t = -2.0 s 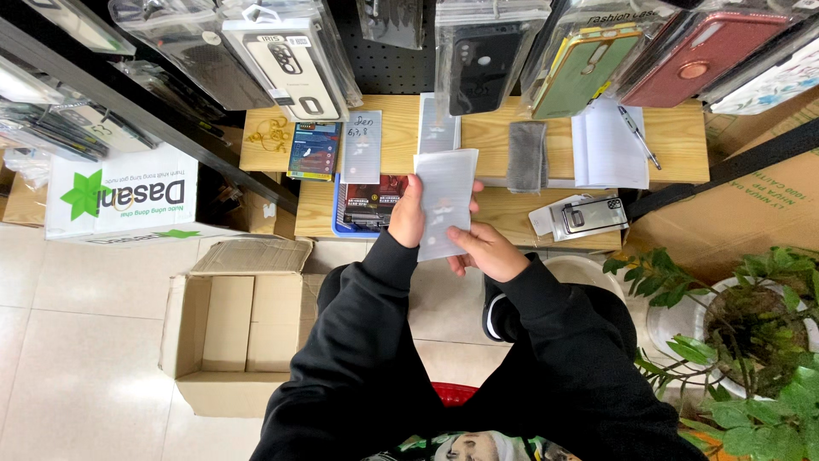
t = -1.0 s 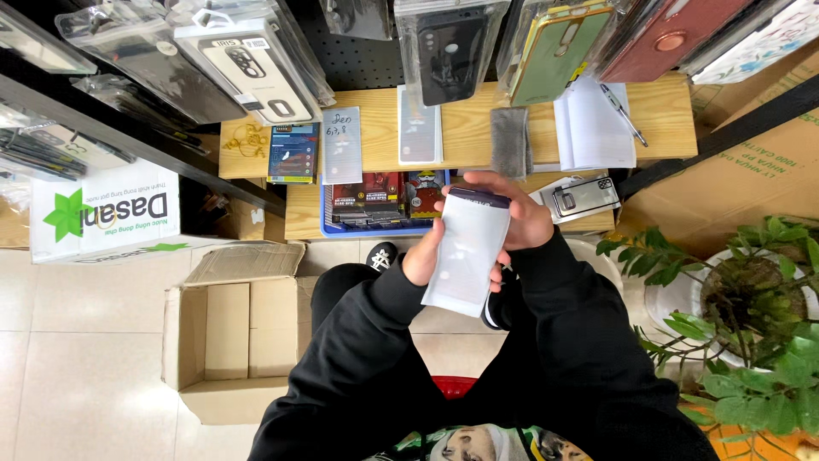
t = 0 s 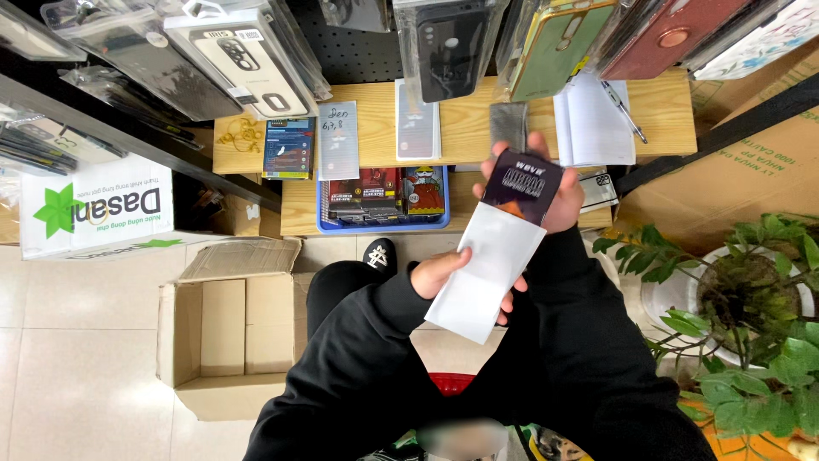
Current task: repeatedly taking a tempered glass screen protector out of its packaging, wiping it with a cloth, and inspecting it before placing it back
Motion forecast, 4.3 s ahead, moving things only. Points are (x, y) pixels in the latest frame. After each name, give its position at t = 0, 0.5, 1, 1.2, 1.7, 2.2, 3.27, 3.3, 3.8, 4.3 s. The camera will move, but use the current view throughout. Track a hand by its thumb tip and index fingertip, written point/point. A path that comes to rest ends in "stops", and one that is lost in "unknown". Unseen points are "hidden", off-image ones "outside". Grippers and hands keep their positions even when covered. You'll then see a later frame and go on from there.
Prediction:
tempered glass screen protector with cartoon backing: (511, 210) (504, 199) (468, 234) (465, 227) (455, 216) (423, 195) (451, 223) (451, 223) (411, 193) (455, 225)
white translucent packaging sleeve: (484, 273) (473, 283) (442, 245) (435, 238) (428, 209) (390, 185) (425, 211) (425, 211) (378, 179) (438, 198)
left hand: (470, 244)/(522, 284) (461, 226)/(526, 249) (431, 207)/(499, 224) (429, 204)/(494, 219) (427, 209)/(473, 202) (382, 176)/(432, 168) (427, 209)/(466, 202) (428, 209)/(467, 203) (376, 179)/(426, 168) (442, 203)/(477, 204)
right hand: (572, 170)/(534, 134) (557, 147)/(523, 124) (506, 180)/(480, 161) (516, 171)/(484, 155) (481, 215)/(478, 155) (422, 267)/(399, 223) (474, 218)/(466, 162) (475, 215)/(471, 159) (412, 279)/(386, 242) (457, 230)/(441, 181)

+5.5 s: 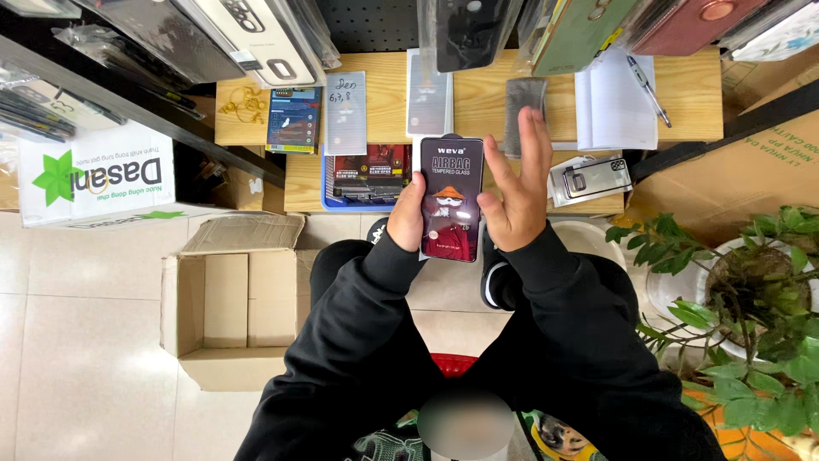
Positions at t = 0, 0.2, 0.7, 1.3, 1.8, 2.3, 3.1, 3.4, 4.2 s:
tempered glass screen protector with cartoon backing: (450, 199) (439, 192) (408, 183) (407, 168) (412, 173) (416, 176) (409, 175) (422, 177) (466, 202)
white translucent packaging sleeve: (420, 182) (411, 178) (434, 173) (390, 196) (379, 171) (381, 173) (374, 167) (392, 165) (457, 213)
left hand: (421, 172)/(461, 175) (417, 163)/(459, 172) (395, 154)/(448, 160) (373, 149)/(436, 146) (372, 151)/(442, 142) (376, 153)/(444, 145) (370, 157)/(435, 145) (397, 167)/(437, 149) (488, 250)/(470, 145)
right hand: (480, 198)/(486, 137) (478, 228)/(465, 165) (445, 290)/(425, 245) (444, 293)/(429, 245) (422, 289)/(403, 246) (430, 288)/(413, 248) (430, 293)/(412, 249) (431, 293)/(412, 249) (496, 230)/(476, 174)

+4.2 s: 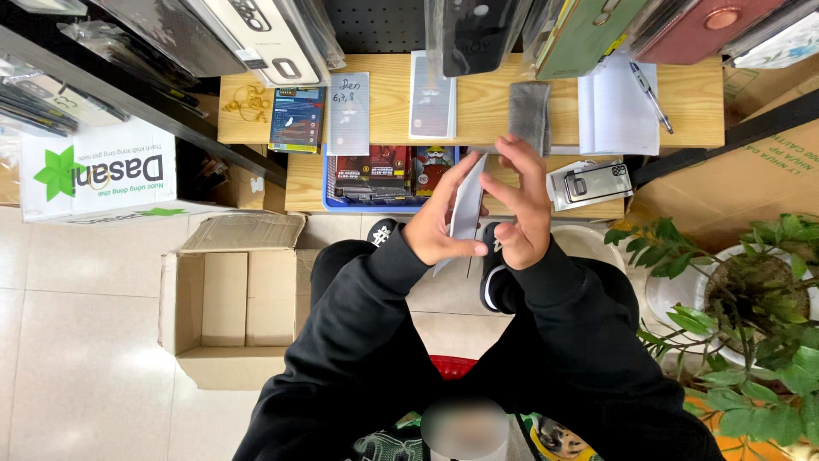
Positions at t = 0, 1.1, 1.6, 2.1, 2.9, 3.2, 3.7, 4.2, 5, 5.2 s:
tempered glass screen protector with cartoon backing: (468, 205) (481, 196) (507, 191) (501, 195) (496, 194) (495, 194) (496, 196) (494, 195) (464, 178) (468, 184)
white translucent packaging sleeve: (459, 215) (461, 201) (436, 179) (443, 183) (441, 181) (441, 181) (442, 183) (447, 196) (459, 209) (462, 205)
left hand: (490, 253)/(474, 148) (494, 247)/(471, 151) (453, 191)/(454, 157) (463, 191)/(461, 164) (464, 190)/(463, 173) (460, 189)/(460, 179) (459, 191)/(461, 182) (448, 183)/(469, 171) (456, 186)/(462, 144) (479, 206)/(474, 154)
right hand: (499, 233)/(480, 177) (488, 212)/(478, 152) (558, 155)/(497, 130) (548, 158)/(488, 136) (542, 156)/(484, 137) (538, 153)/(483, 136) (542, 157)/(484, 138) (535, 153)/(478, 141) (468, 188)/(490, 136) (466, 189)/(491, 138)

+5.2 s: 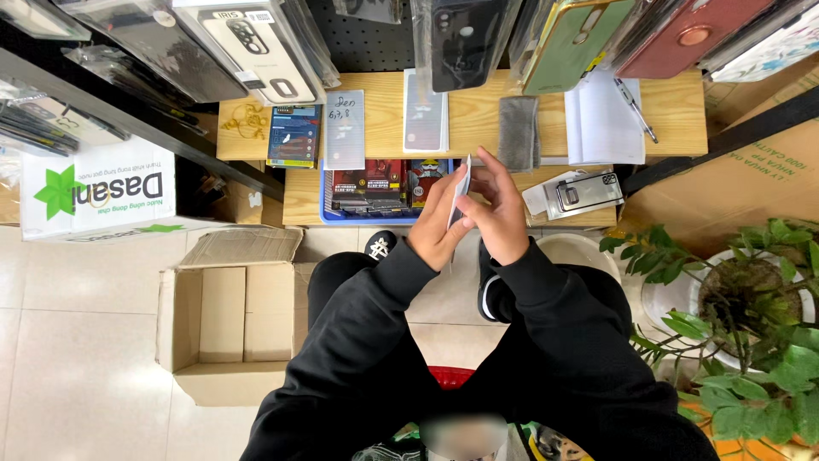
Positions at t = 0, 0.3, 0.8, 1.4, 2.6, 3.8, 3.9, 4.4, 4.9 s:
tempered glass screen protector with cartoon backing: (461, 195) (450, 211) (454, 222) (453, 218) (456, 227) (445, 212) (451, 215) (447, 211) (412, 188)
white translucent packaging sleeve: (456, 215) (423, 221) (424, 230) (422, 223) (427, 223) (419, 213) (423, 215) (426, 190) (379, 178)
gray cleaning cloth: (518, 132) (518, 132) (518, 132) (518, 132) (518, 132) (515, 167) (509, 165) (487, 182) (443, 219)
left hand: (472, 216)/(466, 166) (428, 205)/(462, 191) (419, 199)/(479, 201) (420, 193)/(462, 184) (433, 192)/(483, 209) (419, 184)/(466, 185) (426, 190)/(470, 189) (428, 188)/(455, 179) (390, 170)/(426, 156)
right hand: (459, 199)/(483, 150) (487, 183)/(483, 158) (485, 200)/(488, 172) (472, 207)/(467, 161) (511, 195)/(501, 139) (520, 178)/(521, 171) (515, 176)/(509, 172) (500, 170)/(504, 167) (443, 205)/(459, 212)

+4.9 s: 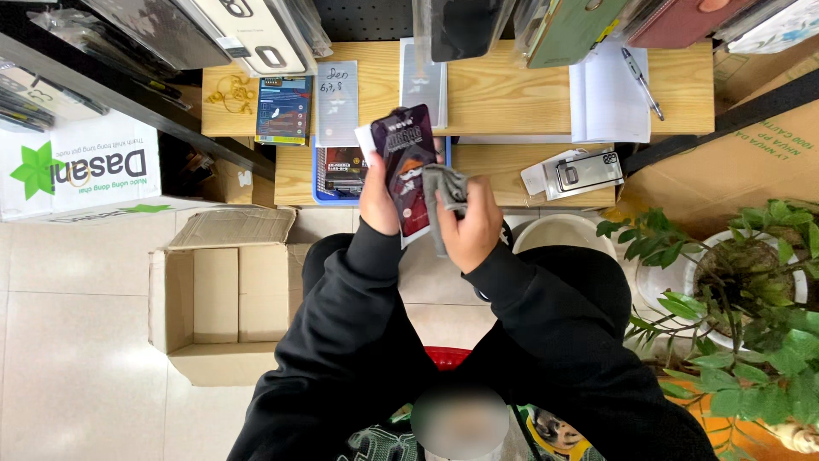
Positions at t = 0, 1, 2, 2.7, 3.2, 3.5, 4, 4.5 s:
tempered glass screen protector with cartoon backing: (409, 169) (454, 213) (423, 180) (448, 237) (446, 233) (427, 167) (384, 164) (411, 172)
white translucent packaging sleeve: (375, 158) (441, 188) (388, 170) (434, 245) (428, 217) (393, 163) (350, 164) (375, 163)
gray cleaning cloth: (443, 201) (480, 166) (499, 163) (459, 185) (460, 180) (436, 200) (411, 257) (496, 195)
left hand: (387, 150)/(425, 134) (447, 178)/(466, 159) (393, 156)/(441, 148) (434, 178)/(456, 164) (433, 175)/(456, 168) (400, 167)/(433, 160) (341, 143)/(403, 130) (370, 145)/(432, 138)
right hand: (442, 187)/(459, 194) (495, 152)/(490, 159) (510, 150)/(499, 145) (453, 189)/(443, 178) (454, 187)/(446, 171) (436, 218)/(410, 202) (429, 257)/(396, 253) (485, 181)/(498, 165)

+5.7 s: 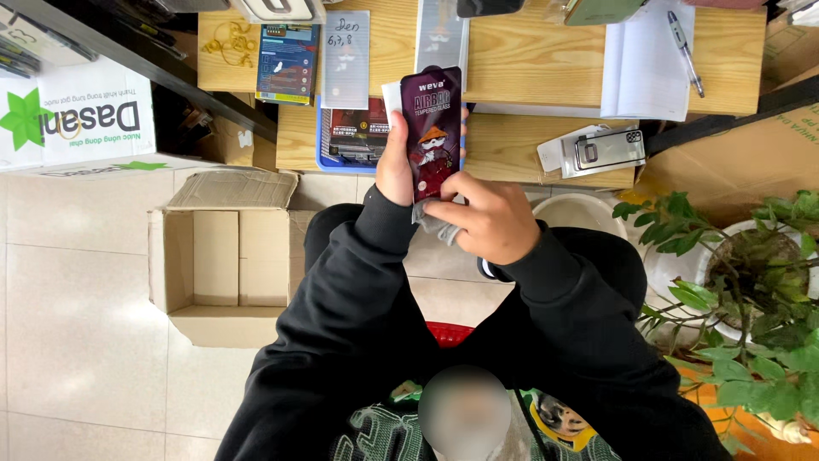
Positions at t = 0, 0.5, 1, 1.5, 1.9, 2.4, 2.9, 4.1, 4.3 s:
tempered glass screen protector with cartoon backing: (433, 137) (411, 129) (443, 139) (483, 183) (459, 167) (461, 209) (458, 166) (443, 158) (443, 159)
white translucent packaging sleeve: (394, 110) (370, 109) (404, 116) (460, 156) (421, 159) (451, 205) (432, 121) (401, 138) (403, 136)
gray cleaning cloth: (439, 222) (468, 200) (449, 207) (528, 140) (555, 132) (490, 145) (467, 155) (560, 145) (578, 141)
left hand: (395, 110)/(457, 106) (376, 106)/(436, 94) (404, 115)/(461, 107) (464, 153)/(496, 155) (425, 134)/(484, 133) (452, 143)/(475, 135) (439, 136)/(470, 121) (402, 122)/(464, 117) (404, 121)/(469, 122)
right hand: (463, 198)/(425, 211) (491, 178)/(461, 187) (475, 179)/(436, 187) (542, 110)/(532, 114) (585, 113)/(583, 105) (476, 156)/(473, 137) (454, 178)/(446, 146) (587, 109)/(567, 126) (619, 98)/(587, 125)

